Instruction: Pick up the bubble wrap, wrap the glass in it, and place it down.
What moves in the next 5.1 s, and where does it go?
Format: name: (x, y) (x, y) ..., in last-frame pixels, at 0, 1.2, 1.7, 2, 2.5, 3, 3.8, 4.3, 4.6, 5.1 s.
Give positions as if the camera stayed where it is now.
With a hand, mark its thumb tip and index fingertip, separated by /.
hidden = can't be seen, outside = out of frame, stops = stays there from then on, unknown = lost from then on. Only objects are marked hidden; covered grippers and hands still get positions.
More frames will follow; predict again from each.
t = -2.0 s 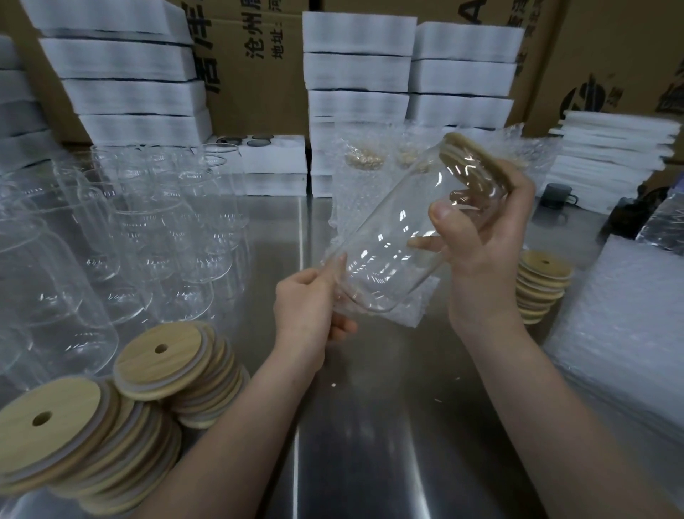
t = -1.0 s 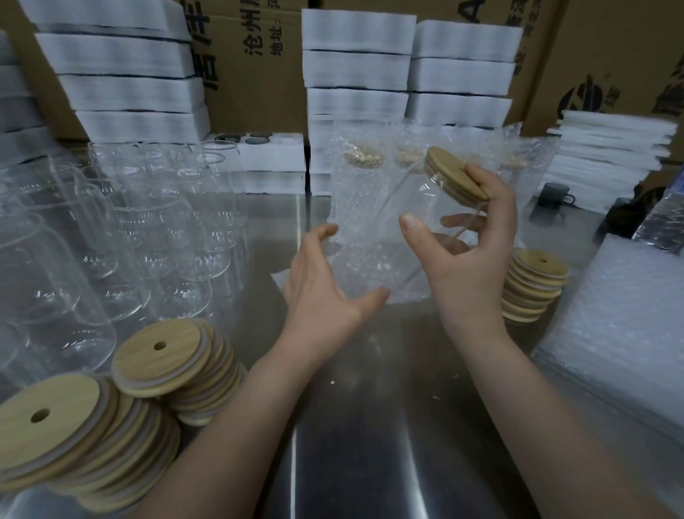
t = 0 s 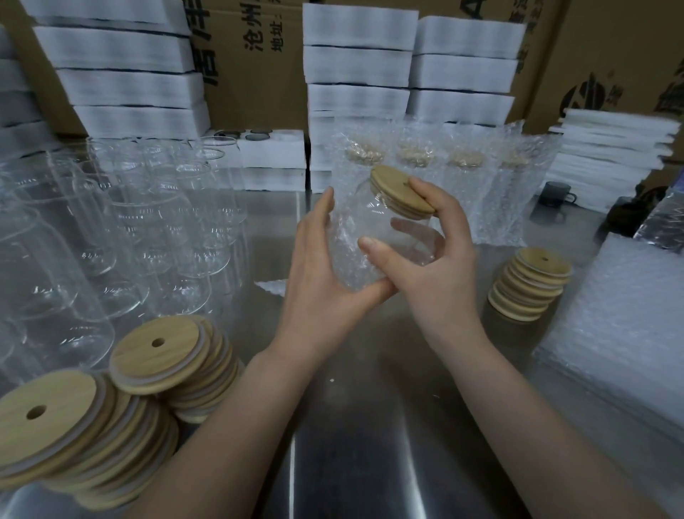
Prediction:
clear glass with wooden lid: (376, 242) (367, 245) (365, 251) (373, 260) (377, 268) (374, 271) (378, 280) (373, 284) (367, 284) (369, 275)
bubble wrap bag: (358, 255) (357, 256) (365, 261) (373, 260) (375, 263) (372, 264) (378, 275) (373, 280) (367, 282) (369, 275)
left hand: (408, 277)/(329, 187) (397, 281)/(348, 219) (391, 276)/(346, 222) (384, 277)/(358, 237) (378, 345)/(357, 248) (351, 347)/(350, 277) (345, 209)/(324, 213) (312, 214)/(286, 208) (306, 221)/(286, 211) (315, 222)/(317, 209)
right hand: (361, 240)/(408, 180) (360, 242)/(399, 188) (405, 208)/(401, 170) (425, 231)/(418, 178) (410, 218)/(405, 193) (419, 210)/(415, 195) (426, 198)/(432, 218) (417, 212)/(433, 232) (410, 224)/(433, 228) (420, 220)/(416, 210)

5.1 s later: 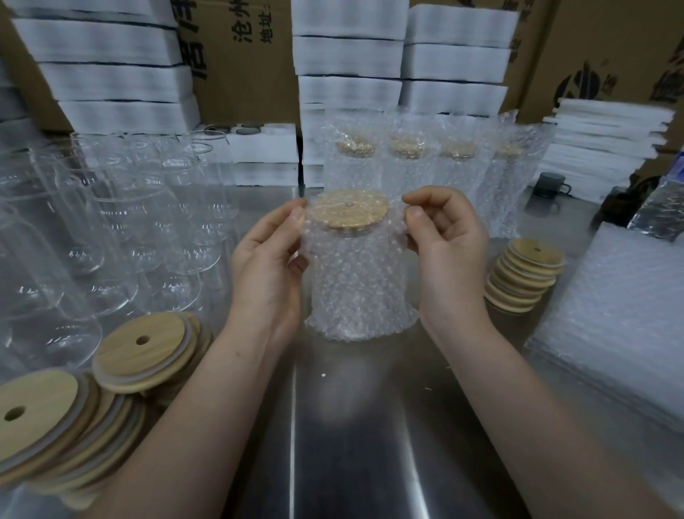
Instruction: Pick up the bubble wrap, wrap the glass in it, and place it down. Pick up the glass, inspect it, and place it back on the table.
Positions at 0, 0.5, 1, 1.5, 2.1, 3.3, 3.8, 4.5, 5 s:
clear glass with wooden lid: (356, 268) (359, 264) (377, 257) (482, 192) (508, 210) stops
bubble wrap bag: (356, 268) (359, 264) (375, 259) (479, 192) (506, 206) (510, 199) stops
clear drinking glass: (152, 248) (152, 248) (152, 248) (152, 248) (152, 248) (152, 248) (146, 248) (365, 240) (372, 264)
left hand: (303, 216)/(305, 203) (314, 221)/(325, 205) (330, 228)/(358, 211) (339, 267)/(353, 262) (339, 269)/(356, 267) unknown
right hand: (410, 212)/(404, 202) (359, 216)/(377, 197) (351, 221)/(407, 192) (476, 139)/(534, 142) (496, 170)/(551, 170) (131, 259)/(135, 175) (110, 252)/(163, 201) (392, 179)/(391, 182) (377, 214)/(403, 189)

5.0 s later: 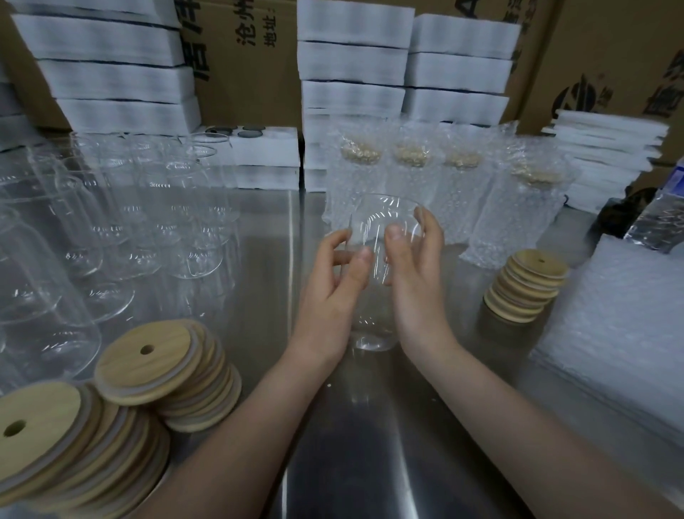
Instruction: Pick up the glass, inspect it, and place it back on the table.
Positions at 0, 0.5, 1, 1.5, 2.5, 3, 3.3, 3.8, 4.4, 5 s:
clear drinking glass: (379, 273) (365, 277) (363, 280) (364, 280) (364, 283) (364, 281) (363, 277) (359, 283) (369, 285) (370, 282)
left hand: (374, 253)/(361, 230) (391, 265)/(348, 229) (360, 248)/(363, 241) (347, 236)/(334, 208) (390, 256)/(353, 221) (340, 228)/(354, 214) (322, 229)/(320, 206) (371, 238)/(336, 216) (328, 220)/(340, 224) (399, 250)/(355, 223)
right hand: (386, 223)/(411, 198) (390, 230)/(397, 192) (405, 224)/(366, 210) (404, 213)/(367, 213) (409, 222)/(374, 214) (396, 217)/(369, 212) (385, 210)/(372, 201) (394, 223)/(370, 231) (411, 218)/(363, 225) (426, 217)/(389, 218)

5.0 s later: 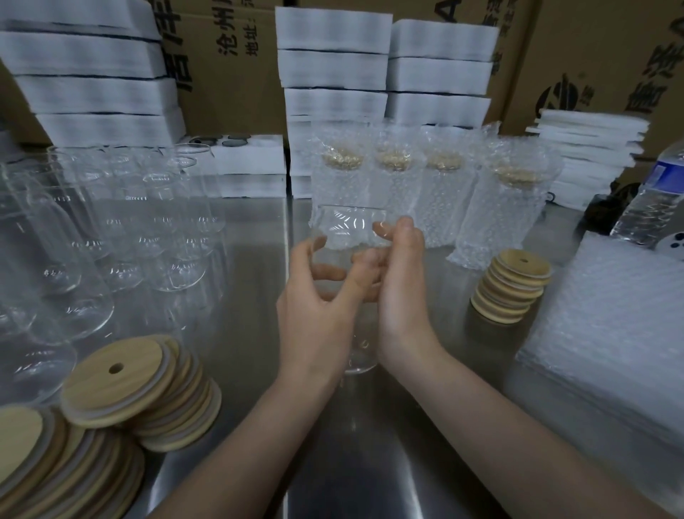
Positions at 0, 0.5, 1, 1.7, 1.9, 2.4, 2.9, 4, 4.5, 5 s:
clear drinking glass: (351, 289) (357, 288) (346, 289) (356, 291) (360, 293) (358, 291) (345, 283) (346, 274) (342, 264) (331, 256)
left hand: (372, 256)/(332, 230) (310, 222)/(354, 246) (297, 241)/(311, 230) (336, 244)/(344, 226) (313, 230)/(351, 229) (331, 237)/(352, 229) (370, 275)/(340, 223) (381, 298)/(345, 223) (380, 294)/(323, 215) (366, 278)/(300, 214)
right hand: (401, 222)/(366, 224) (392, 232)/(369, 254) (386, 223)/(339, 229) (388, 241)/(362, 250) (389, 237)/(368, 245) (395, 205)/(348, 217) (368, 227)/(350, 206) (374, 224)/(376, 233) (379, 221)/(363, 199) (359, 245)/(349, 195)

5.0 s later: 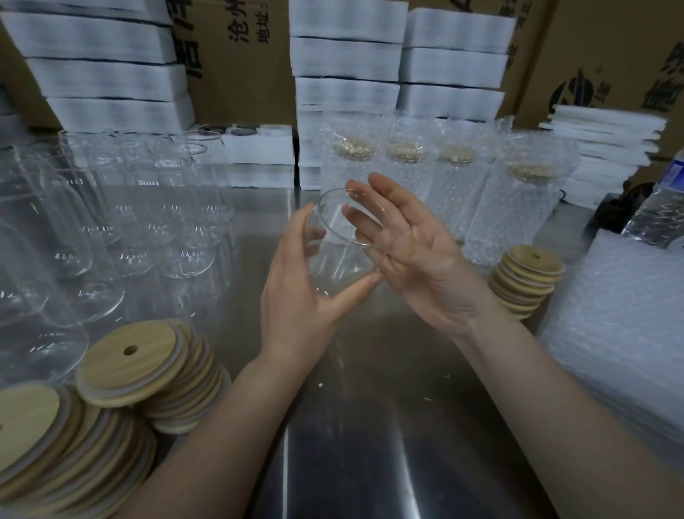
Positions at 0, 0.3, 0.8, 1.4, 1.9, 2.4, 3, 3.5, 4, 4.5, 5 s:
clear drinking glass: (344, 246) (344, 247) (329, 237) (279, 248) (290, 241) (294, 242) (297, 248) (300, 254) (318, 259) (322, 264) (317, 258)
left hand: (379, 269)/(313, 203) (384, 265)/(320, 204) (362, 255)/(303, 195) (235, 208)/(252, 226) (273, 206)/(287, 223) (299, 218)/(302, 226) (274, 216)/(316, 232) (273, 216)/(310, 233) (297, 219)/(339, 227) (293, 227)/(347, 240) (275, 227)/(328, 237)
right hand: (374, 235)/(364, 184) (361, 246)/(371, 185) (348, 240)/(384, 195) (308, 291)/(316, 241) (295, 302)/(313, 214) (336, 255)/(325, 214) (332, 286)/(317, 230) (308, 312)/(313, 222) (302, 291)/(339, 222) (358, 244)/(344, 223) (371, 248)/(353, 219)

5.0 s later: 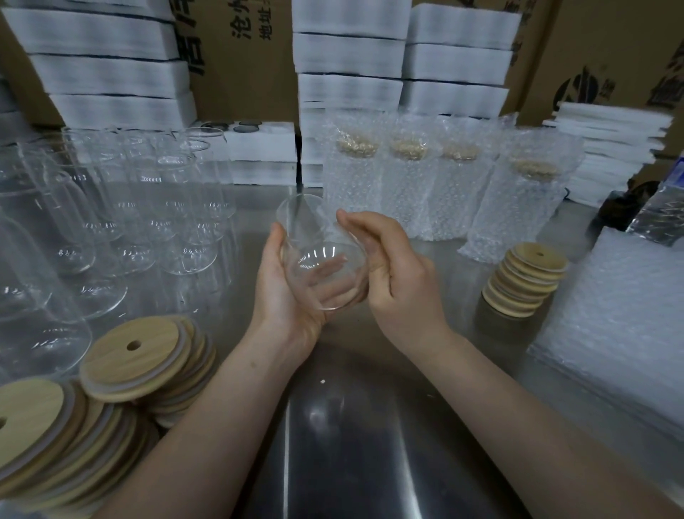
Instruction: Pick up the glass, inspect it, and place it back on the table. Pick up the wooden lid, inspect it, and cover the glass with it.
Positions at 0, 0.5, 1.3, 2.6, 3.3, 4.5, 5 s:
clear drinking glass: (320, 255) (296, 236) (254, 237) stops
round wooden lid: (540, 257) (540, 257) hidden (370, 264) (375, 262) (348, 251) (371, 261)
left hand: (278, 224)/(331, 234) (267, 215)/(263, 211) (285, 240)/(215, 216) (388, 280)/(359, 226) (367, 271)/(380, 238) (320, 232)/(335, 239) (341, 244)/(354, 250)
right hand: (374, 245)/(356, 215) (415, 238)/(398, 215) (503, 255)/(513, 246) (376, 240)/(342, 243) (377, 241)/(342, 249) (346, 252)/(349, 238) (349, 247)/(359, 238)

